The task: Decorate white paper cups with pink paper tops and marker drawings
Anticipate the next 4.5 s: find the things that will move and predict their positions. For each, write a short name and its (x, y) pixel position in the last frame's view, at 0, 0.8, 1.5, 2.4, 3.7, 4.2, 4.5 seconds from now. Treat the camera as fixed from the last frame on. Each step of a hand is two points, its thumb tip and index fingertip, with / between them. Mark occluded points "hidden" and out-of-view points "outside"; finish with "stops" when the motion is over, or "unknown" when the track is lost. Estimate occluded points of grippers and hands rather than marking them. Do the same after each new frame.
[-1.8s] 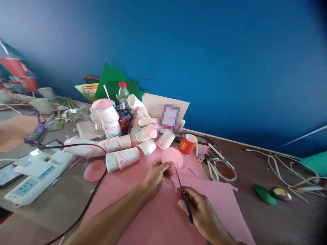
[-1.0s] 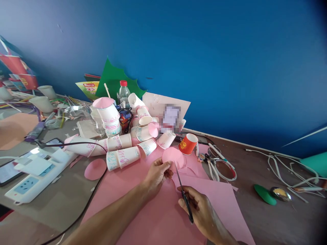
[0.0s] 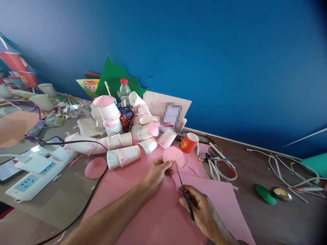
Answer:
black-handled scissors: (184, 191) (184, 191) (184, 191) (185, 191) (184, 190) (197, 185) (186, 169)
right hand: (180, 197)/(177, 194) (181, 198)/(177, 193) (180, 199)/(177, 194) (181, 199)/(178, 195) (181, 199)/(177, 191) (198, 191)/(196, 178) (202, 181)/(198, 173)

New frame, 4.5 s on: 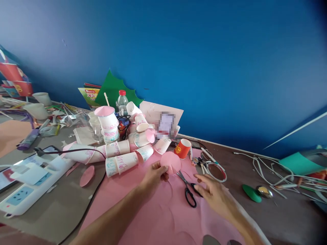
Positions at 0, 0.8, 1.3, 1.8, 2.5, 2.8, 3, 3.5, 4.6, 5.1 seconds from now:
pink paper circle: (170, 163) (176, 173) (177, 177) (177, 177) (177, 176) (177, 176) (177, 176) (176, 175) (170, 165) (169, 166)
pink and white glue tube: (177, 131) (177, 131) (177, 131) (177, 131) (177, 131) (177, 131) (177, 131) (177, 131) (179, 130) (191, 123)
left hand: (171, 166)/(168, 171) (178, 173)/(177, 176) (183, 177)/(181, 182) (179, 178)/(174, 180) (183, 178)/(173, 179) (183, 178)/(172, 180) (184, 178)/(172, 180) (175, 171)/(168, 176) (166, 160)/(161, 172) (167, 162)/(163, 166)
right hand: (196, 184)/(192, 177) (180, 174)/(179, 176) (179, 178)/(178, 174) (180, 177)/(180, 171) (185, 177)/(185, 167) (186, 176)/(186, 166) (185, 176)/(185, 166) (184, 174)/(180, 172) (178, 133)/(178, 132) (188, 126)/(186, 127)

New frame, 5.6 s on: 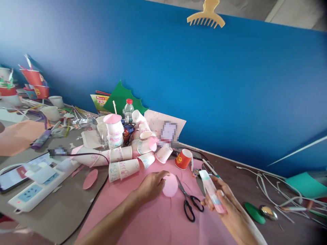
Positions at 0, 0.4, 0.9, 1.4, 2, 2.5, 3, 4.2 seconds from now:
pink paper circle: (170, 185) (166, 192) (170, 190) stops
pink and white glue tube: (196, 154) (204, 193) (194, 190) (188, 194) (185, 199) (182, 199) (181, 199) (185, 193)
left hand: (162, 180)/(170, 175) (163, 187)/(162, 193) (167, 197)/(170, 193) (167, 198)/(172, 196) (167, 198)/(173, 195) stops

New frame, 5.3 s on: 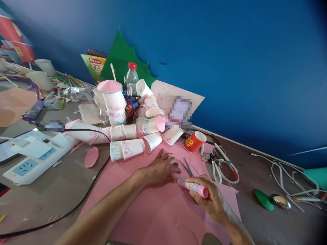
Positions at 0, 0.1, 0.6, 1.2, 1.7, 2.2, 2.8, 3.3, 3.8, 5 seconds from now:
pink and white glue tube: (194, 187) (197, 189) (195, 188) (196, 188) (195, 188) (194, 188) (199, 187) (215, 171) (233, 169) (212, 132)
left hand: (175, 182)/(180, 176) (175, 181)/(180, 175) (175, 181)/(180, 176) (175, 181)/(180, 176) (175, 182)/(180, 175) (175, 181)/(181, 176) (175, 182)/(180, 175) (174, 173)/(181, 173) (174, 175)/(174, 166) (171, 165)/(172, 168)
right hand: (190, 189)/(186, 183) (195, 189)/(191, 183) (194, 189)/(190, 184) (195, 187)/(191, 182) (195, 186)/(190, 182) (193, 188)/(189, 183) (200, 186)/(196, 181) (220, 177)/(207, 167) (225, 172)/(224, 163) (207, 135)/(210, 133)

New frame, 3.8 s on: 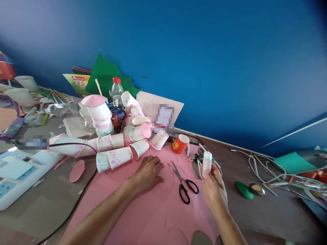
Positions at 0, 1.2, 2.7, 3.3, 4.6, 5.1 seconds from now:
pink paper circle: (165, 177) (164, 177) (173, 167) (171, 168) (169, 170) (173, 170)
pink and white glue tube: (207, 165) (194, 135) stops
left hand: (162, 179)/(162, 170) (158, 169)/(160, 172) (170, 169)/(164, 173) (170, 168)/(163, 171) (171, 171)/(167, 172) (173, 173)/(169, 175)
right hand: (206, 169)/(205, 161) (192, 137)/(194, 136) (177, 171)/(176, 173) (175, 170)/(175, 175) (172, 173)/(171, 173) (173, 173)/(173, 179)

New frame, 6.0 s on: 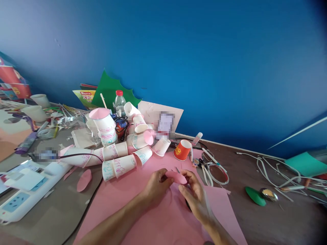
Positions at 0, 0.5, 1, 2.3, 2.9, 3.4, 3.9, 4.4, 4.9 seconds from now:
pink paper circle: (176, 177) (183, 177) (174, 180) (160, 160) (161, 161) (172, 164) (174, 165) (169, 161) (169, 161)
single white paper cup: (161, 147) (161, 147) (161, 147) (165, 182) (164, 184) (165, 183) (165, 185) (168, 185) (169, 183)
right hand: (179, 184)/(180, 173) (183, 178)/(185, 170) (182, 180)/(182, 168) (167, 187)/(169, 167) (169, 167)/(169, 153) (184, 167)/(176, 159) (182, 166)/(179, 163) (199, 173)/(195, 172) (202, 147)/(201, 146)

